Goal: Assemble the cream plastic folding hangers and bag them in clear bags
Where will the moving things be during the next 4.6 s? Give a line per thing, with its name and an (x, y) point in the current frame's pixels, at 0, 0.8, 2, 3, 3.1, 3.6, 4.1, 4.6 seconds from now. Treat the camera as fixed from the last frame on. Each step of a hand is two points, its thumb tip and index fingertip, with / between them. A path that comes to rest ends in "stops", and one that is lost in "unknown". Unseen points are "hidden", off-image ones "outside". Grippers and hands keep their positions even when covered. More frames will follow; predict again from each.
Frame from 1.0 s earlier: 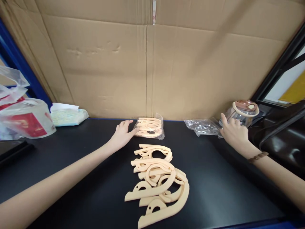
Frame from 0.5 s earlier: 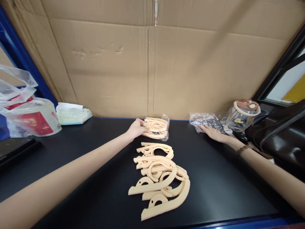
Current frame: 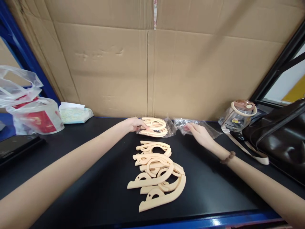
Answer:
bunch of cream folding hangers: (154, 127) (152, 125) (157, 137) (152, 159) stops
clear plastic hanger bag: (158, 126) (159, 125) (114, 113) (142, 124) (146, 134) (166, 122) (209, 124) (203, 123)
crinkled clear plastic bag: (196, 128) (205, 124) (199, 127) (199, 127) (199, 127) (199, 127) hidden hidden
right hand: (188, 125)/(186, 128) (199, 120)/(196, 119) (167, 134)/(163, 132) (177, 120)/(167, 132) (173, 123)/(167, 131) (180, 118)/(180, 123) (231, 112)/(234, 109) (191, 128)/(192, 129)

